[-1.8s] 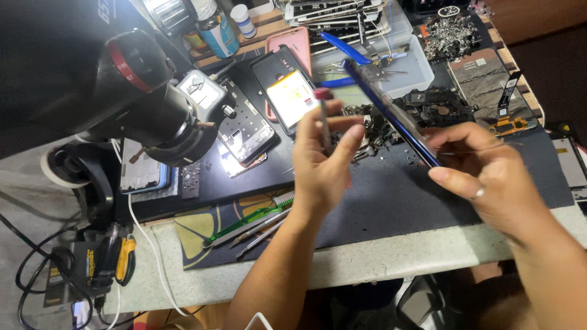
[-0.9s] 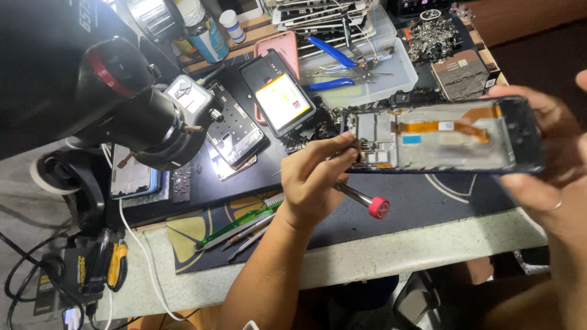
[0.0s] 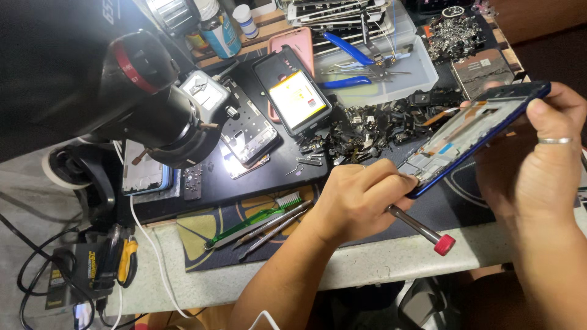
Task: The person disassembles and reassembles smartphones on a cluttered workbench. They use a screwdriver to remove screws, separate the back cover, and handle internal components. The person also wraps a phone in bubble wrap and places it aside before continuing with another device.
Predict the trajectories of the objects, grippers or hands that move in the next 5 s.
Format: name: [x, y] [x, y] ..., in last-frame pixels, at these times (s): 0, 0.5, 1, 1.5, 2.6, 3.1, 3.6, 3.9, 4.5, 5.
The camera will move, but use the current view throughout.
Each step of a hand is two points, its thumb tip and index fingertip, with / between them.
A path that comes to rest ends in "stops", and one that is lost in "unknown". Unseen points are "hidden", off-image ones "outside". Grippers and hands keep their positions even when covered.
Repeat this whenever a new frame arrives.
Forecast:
blue smartphone frame with screen: [472, 138] [467, 138] [454, 136] [434, 163] [426, 182] [423, 185] [420, 184] [410, 192] stops
red-capped screwdriver: [417, 225] [407, 209] [388, 186] [369, 166] [322, 145] [246, 209] [231, 219] [235, 222] [241, 222] [241, 222]
metal-handled craft knife: [272, 223] [272, 223] [272, 223] [272, 223] [272, 223] [272, 223] [272, 223] [272, 223] [272, 223] [270, 243]
left hand: [410, 202]/[410, 186] [408, 186]/[400, 178] [399, 176]/[384, 167] [373, 183]/[362, 163] [327, 153]/[317, 151] [246, 215]/[243, 205] [230, 220]/[229, 213] [236, 225]/[234, 219] [235, 246]/[235, 238] [240, 241]/[239, 234]
right hand: [531, 114]/[541, 98] [527, 114]/[547, 101] [521, 113]/[536, 111] [512, 142]/[520, 142] [496, 178]/[511, 178] [492, 180]/[503, 186] [492, 189]/[505, 188] [479, 192]/[492, 191] [474, 192]/[487, 197] [474, 193]/[487, 191]

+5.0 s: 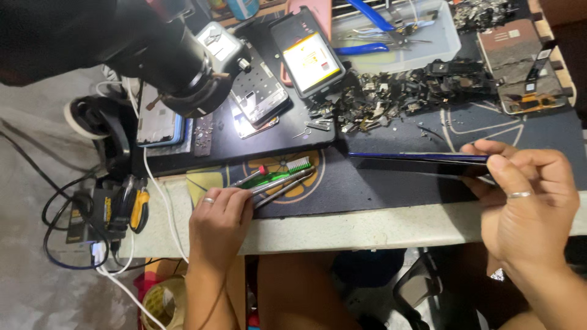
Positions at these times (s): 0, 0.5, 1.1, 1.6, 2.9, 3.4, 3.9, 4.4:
blue smartphone frame with screen: [424, 161] [423, 158] [447, 152] [450, 157] [455, 154] stops
metal-handled craft knife: [275, 182] [278, 179] [380, 143] [390, 170] [409, 165] [398, 167] [394, 134] [401, 157]
left hand: [248, 198]/[248, 191] [254, 184]/[255, 172] [420, 150]/[407, 132] [426, 173]/[418, 164] [436, 170]/[440, 133] [423, 167]/[432, 127] [424, 153]/[408, 101] [423, 161]/[426, 103]
right hand: [496, 162]/[511, 160] [495, 157]/[511, 156] [499, 159]/[514, 156] [498, 164]/[511, 162] [469, 179]/[469, 158] [466, 181]/[466, 160] [464, 183]/[468, 157] [456, 189]/[456, 158]

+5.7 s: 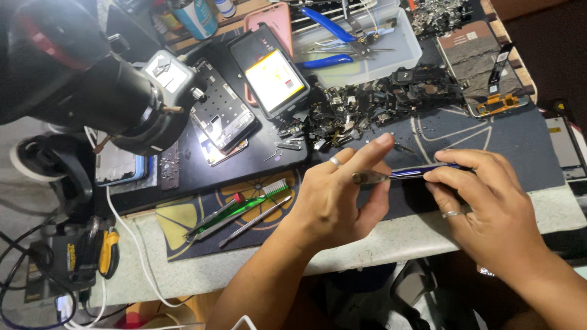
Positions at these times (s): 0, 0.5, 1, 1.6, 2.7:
blue smartphone frame with screen: [405, 173] [401, 175] [396, 174] [392, 177] [389, 178]
metal-handled craft knife: [371, 178] [339, 146] [339, 143] [339, 165] [334, 144]
left hand: [379, 184]/[383, 135] [370, 174]/[344, 113] [371, 172]/[342, 111] [355, 181]/[361, 129] [353, 177]/[352, 123]
right hand: [431, 189]/[434, 172] [424, 195]/[433, 175] [401, 206]/[396, 177] [402, 208]/[395, 180] [393, 209]/[384, 183]

